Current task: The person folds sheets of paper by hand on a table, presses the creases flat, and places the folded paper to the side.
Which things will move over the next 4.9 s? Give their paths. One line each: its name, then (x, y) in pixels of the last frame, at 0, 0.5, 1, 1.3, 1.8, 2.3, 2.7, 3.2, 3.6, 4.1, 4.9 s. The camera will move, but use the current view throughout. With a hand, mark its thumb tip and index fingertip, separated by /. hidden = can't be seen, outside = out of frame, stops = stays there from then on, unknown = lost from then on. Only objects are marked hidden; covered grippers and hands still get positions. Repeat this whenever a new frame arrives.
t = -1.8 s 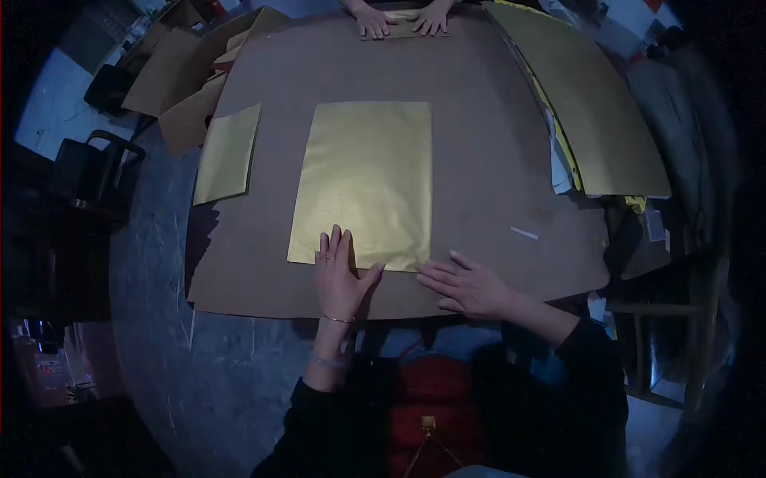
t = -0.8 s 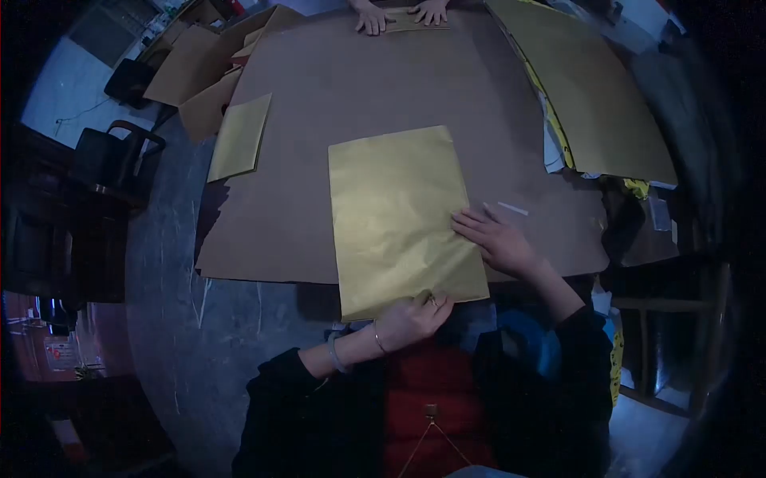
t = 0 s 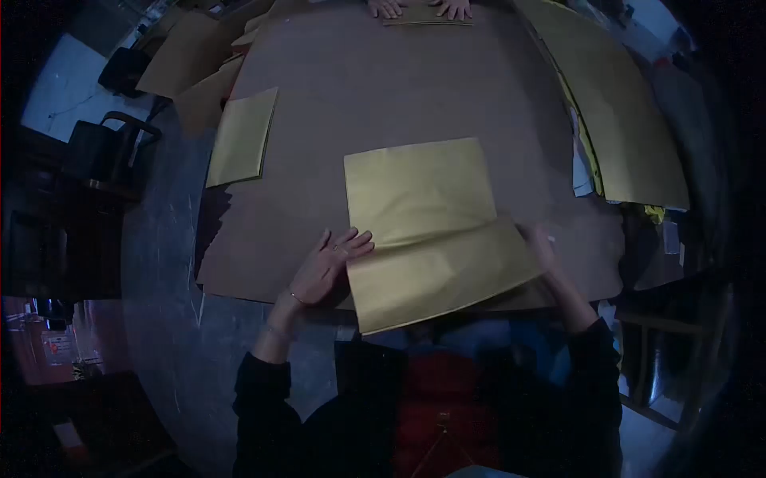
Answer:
small folded gold paper: (429, 233) (416, 198) (417, 191) (416, 191) (418, 188) (417, 189) (419, 187) stops
left hand: (350, 253)/(369, 238) (357, 248)/(359, 249) (363, 237)/(350, 249) (362, 235)/(350, 250) (361, 232)/(350, 247) (361, 232)/(347, 248) (375, 231)/(382, 215) (405, 236)/(384, 206) (403, 234)/(385, 204) (405, 233)/(384, 203) (410, 235)/(384, 202)
right hand: (502, 234)/(494, 223) (490, 209)/(495, 193) (491, 197)/(494, 191) (489, 198)/(491, 195) (487, 196)/(489, 194) (486, 196)/(490, 192) (487, 196)/(490, 192) (488, 196)/(491, 192) (513, 204)/(515, 205) (498, 220)/(502, 228) (497, 217)/(502, 231)

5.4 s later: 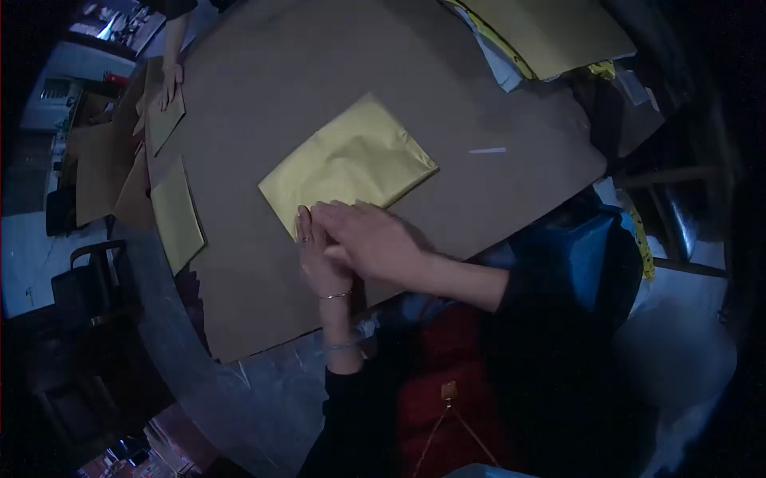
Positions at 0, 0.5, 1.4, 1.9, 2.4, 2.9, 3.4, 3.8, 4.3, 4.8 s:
small folded gold paper: (348, 166) (348, 161) (332, 183) (326, 189) (335, 185) (334, 188) (335, 186) (337, 186) (335, 192) (341, 187)
left hand: (345, 233)/(315, 208) (350, 226)/(313, 208) (350, 225)/(311, 206) (398, 152)/(377, 125) (333, 157)/(302, 141) (280, 192)/(253, 187) (338, 230)/(311, 208) (314, 251)/(285, 238) (373, 233)/(367, 198) (344, 266)/(307, 256)
right hand: (328, 251)/(321, 213) (412, 220)/(407, 170) (384, 139)/(374, 111) (380, 125)/(367, 103) stops

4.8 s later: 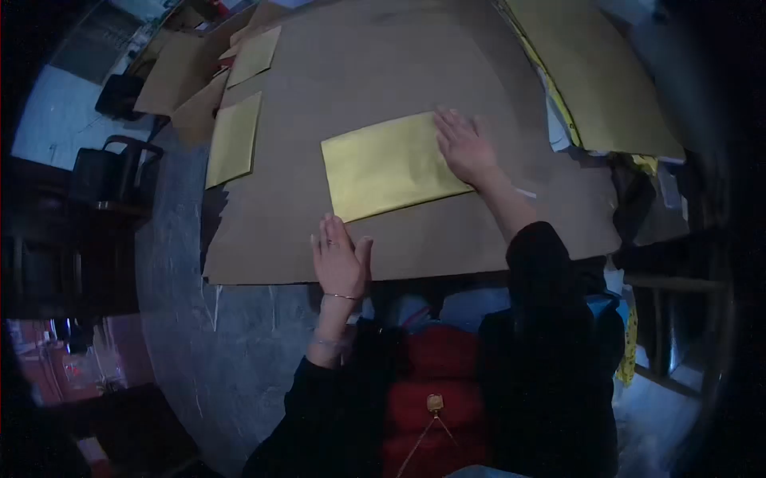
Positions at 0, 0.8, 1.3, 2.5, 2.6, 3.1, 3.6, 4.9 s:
small folded gold paper: (395, 165) (400, 158) (407, 166) (245, 141) (245, 141) (242, 142) stops
left hand: (363, 240)/(336, 218) (350, 185)/(341, 185) (287, 211)/(326, 182) (214, 164)/(212, 164) (213, 165)/(209, 166) (213, 165)/(211, 165) (358, 146)/(352, 115) (398, 146)/(380, 111)
right hand: (443, 138)/(439, 116) (461, 136)/(467, 120) (464, 205)/(456, 211) (431, 249)/(424, 237) (433, 252)/(425, 240) (428, 247)/(420, 236) (427, 249)/(424, 241) (541, 205)/(547, 189)

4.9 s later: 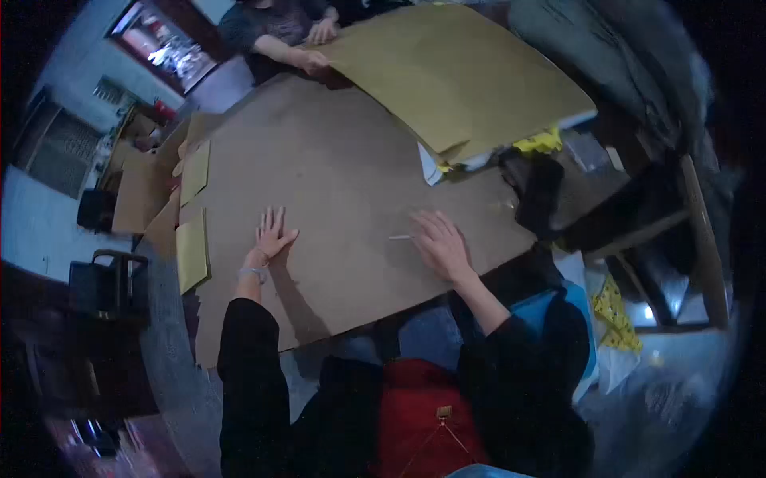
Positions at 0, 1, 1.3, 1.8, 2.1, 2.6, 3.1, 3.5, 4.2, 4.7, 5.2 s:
small white strip: (400, 237) (470, 194) hidden hidden hidden hidden hidden hidden hidden hidden hidden
left hand: (299, 233)/(282, 207) (301, 233)/(284, 207) (300, 239)/(284, 211) (419, 129)/(421, 146) (420, 130)/(417, 138) (415, 112)/(414, 121) (428, 124)/(431, 132) (424, 124)/(426, 132) (438, 126)/(440, 133) (435, 133)/(438, 141) (440, 137)/(446, 144)
right hand: (416, 245)/(414, 230) (470, 193)/(473, 189) (583, 148)/(585, 143) (491, 147)/(495, 144) (521, 128)/(523, 126) (513, 95)/(511, 103) (528, 126)/(523, 133) (528, 121)/(528, 132) (492, 148)/(483, 137) (478, 165)/(472, 154) (482, 154)/(484, 147)

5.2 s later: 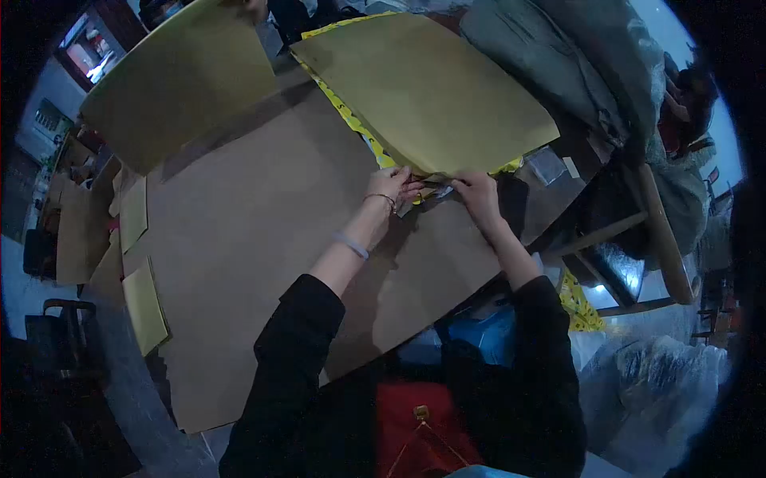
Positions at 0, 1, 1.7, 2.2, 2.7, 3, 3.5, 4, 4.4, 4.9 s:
large gold paper sheet: (424, 92) (424, 91) (424, 91) (424, 91) (423, 91) (423, 91) (424, 91) (424, 90) (423, 85) (470, 36)
left hand: (408, 166)/(412, 172) (419, 172)/(419, 170) (423, 176)/(416, 170) (422, 169)/(412, 153) (420, 166)/(414, 162) (423, 164)/(419, 166) (421, 161)/(417, 165) (421, 172)/(417, 165) (417, 153)/(403, 159) (422, 16)/(418, 9)
right hand: (453, 182)/(454, 175) (448, 181)/(455, 177) (455, 175)/(452, 168) (453, 177)/(454, 173) (454, 188)/(452, 176) (443, 198)/(441, 187) (444, 180)/(449, 184) (441, 170)/(448, 167) (444, 197)/(437, 182) (449, 199)/(437, 185)

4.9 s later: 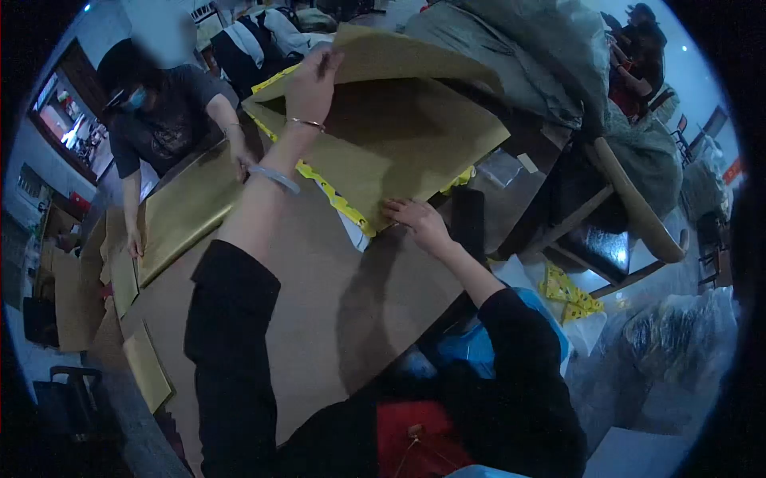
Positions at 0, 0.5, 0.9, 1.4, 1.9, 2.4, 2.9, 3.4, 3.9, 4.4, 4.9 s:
large gold paper sheet: (401, 60) outside (130, 17) (142, 285) (278, 307) (283, 324) (274, 335) (274, 338) (271, 335) (250, 304) (270, 336)
right hand: (406, 224)/(392, 213) (445, 122)/(496, 103) (412, 12)/(406, 28) (345, 87)/(350, 104) (366, 254)/(370, 247) (358, 255)/(364, 231) (385, 262)/(375, 243) (457, 327)/(439, 312) (408, 252)/(398, 240) (343, 233)/(354, 215) (401, 286)/(414, 294)

